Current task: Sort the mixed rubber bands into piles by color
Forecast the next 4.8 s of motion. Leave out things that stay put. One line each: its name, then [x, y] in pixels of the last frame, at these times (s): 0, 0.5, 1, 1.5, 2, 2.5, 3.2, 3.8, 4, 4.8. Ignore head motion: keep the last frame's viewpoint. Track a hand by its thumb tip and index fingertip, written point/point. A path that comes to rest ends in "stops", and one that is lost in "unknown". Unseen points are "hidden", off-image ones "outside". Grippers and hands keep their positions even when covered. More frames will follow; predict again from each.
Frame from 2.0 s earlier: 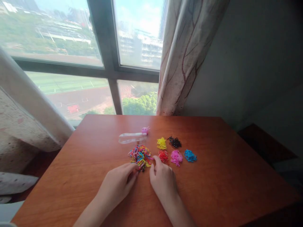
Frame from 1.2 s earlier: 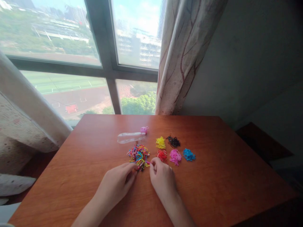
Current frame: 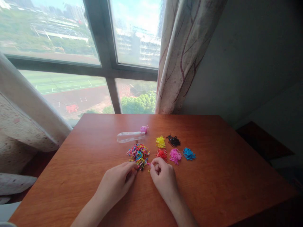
pink rubber band: [149, 164] [175, 158] hidden hidden hidden hidden hidden hidden hidden hidden
yellow rubber band: [150, 171] [150, 171] [150, 171] [150, 171] [154, 168] [159, 146] [163, 140] hidden hidden hidden
left hand: [133, 172]/[137, 173] [133, 172]/[137, 173] [133, 172]/[138, 171] [133, 173]/[138, 173] [147, 174]/[147, 176] [150, 149]/[151, 151] [159, 142]/[159, 140] [129, 162]/[132, 158] [129, 166]/[130, 168] [134, 171]/[138, 173]
right hand: [153, 166]/[152, 169] [176, 160]/[175, 163] [181, 159]/[180, 164] [163, 166]/[160, 169] [158, 171]/[156, 173] [158, 172]/[156, 174] [159, 172]/[155, 174] [158, 172]/[155, 176] [157, 172]/[154, 176] [147, 171]/[146, 168]

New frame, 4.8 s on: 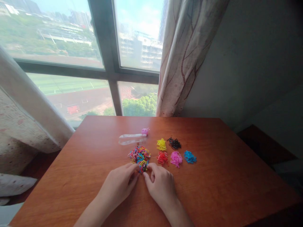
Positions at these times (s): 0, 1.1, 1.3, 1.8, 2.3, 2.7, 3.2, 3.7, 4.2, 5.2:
black rubber band: hidden [149, 165] [152, 161] [178, 141] [172, 140] hidden hidden hidden hidden hidden
red rubber band: hidden hidden hidden hidden hidden hidden hidden hidden [138, 168] [164, 155]
left hand: [135, 173]/[139, 175] [134, 174]/[138, 175] [133, 174]/[138, 175] [133, 175]/[136, 178] [133, 176]/[137, 177] [133, 176]/[137, 178] [133, 173]/[137, 174] [138, 172]/[143, 173] [135, 172]/[139, 174] [161, 158]/[161, 162]
right hand: [148, 173]/[147, 170] [150, 169]/[148, 172] [155, 165]/[152, 167] [182, 142]/[181, 143] [174, 141]/[175, 142] [172, 149]/[171, 150] [156, 173]/[152, 175] [156, 174]/[152, 177] [156, 175]/[152, 178] [155, 179]/[152, 183]

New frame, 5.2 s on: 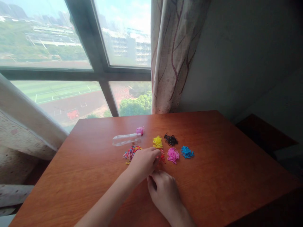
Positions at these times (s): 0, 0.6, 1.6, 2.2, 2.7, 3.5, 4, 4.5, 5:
black rubber band: hidden hidden [140, 171] [160, 159] [174, 139] hidden hidden hidden hidden
left hand: [157, 157]/[158, 160] [132, 166]/[136, 166] [129, 178]/[132, 183] [129, 177]/[135, 179] [129, 178]/[135, 180] [129, 178]/[137, 178] [126, 175]/[132, 173] [133, 174]/[138, 173] [132, 174]/[138, 171]
right hand: [152, 178]/[149, 182] [152, 178]/[149, 182] [144, 174]/[141, 177] [163, 161]/[162, 163] [177, 139]/[177, 141] [171, 144]/[170, 146] [153, 172]/[151, 176] [151, 177]/[149, 182] [151, 177]/[149, 182]

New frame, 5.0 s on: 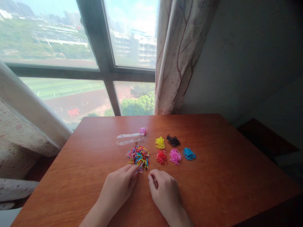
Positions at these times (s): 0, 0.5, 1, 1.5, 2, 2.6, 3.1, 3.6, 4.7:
pink rubber band: [141, 170] [142, 168] [173, 154] [178, 154] [178, 154] hidden hidden hidden hidden
black rubber band: hidden hidden hidden hidden hidden hidden hidden [146, 168] [180, 141]
left hand: [135, 173]/[140, 170] [136, 172]/[141, 173] [168, 158]/[167, 161] [173, 156]/[173, 158] [174, 156]/[174, 159] [156, 156]/[157, 161] [128, 171]/[130, 167] [133, 175]/[137, 175] [134, 176]/[138, 177]
right hand: [153, 176]/[151, 182] [154, 177]/[151, 183] [155, 182]/[151, 185] [155, 183]/[150, 185] [156, 184]/[151, 186] [153, 181]/[151, 185] [151, 176]/[149, 176] [150, 172]/[148, 174] [183, 140]/[182, 142]

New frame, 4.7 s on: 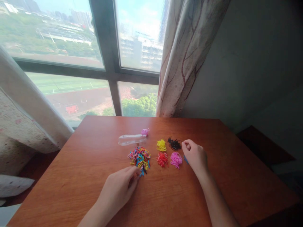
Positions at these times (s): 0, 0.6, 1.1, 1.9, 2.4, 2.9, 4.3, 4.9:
yellow rubber band: hidden hidden hidden hidden hidden [145, 166] [140, 163] [162, 143]
left hand: [135, 177]/[139, 178] [134, 178]/[139, 178] [135, 177]/[140, 178] [136, 177]/[141, 176] [137, 176]/[140, 176] [141, 171]/[145, 168] [137, 165]/[138, 165] [161, 144]/[161, 145]
right hand: [184, 144]/[183, 146] [182, 141]/[181, 144] [165, 161]/[163, 164] [153, 176]/[150, 179] stops

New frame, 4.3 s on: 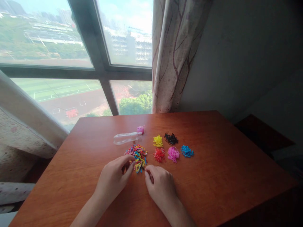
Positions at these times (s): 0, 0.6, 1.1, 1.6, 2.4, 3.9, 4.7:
yellow rubber band: [136, 161] [159, 139] hidden hidden hidden hidden hidden
blue rubber band: hidden hidden hidden [142, 170] [152, 173] [154, 171] [191, 154]
yellow rubber band: hidden hidden hidden [138, 167] [147, 170] stops
left hand: [134, 164]/[135, 163] [157, 140]/[157, 141] [143, 150]/[143, 152] [130, 174]/[134, 173] [131, 175]/[135, 177] stops
right hand: [150, 173]/[147, 176] [150, 174]/[146, 176] [150, 174]/[146, 177] [144, 174]/[144, 175] [154, 174]/[153, 177] [159, 172]/[158, 175] [194, 155]/[194, 157]

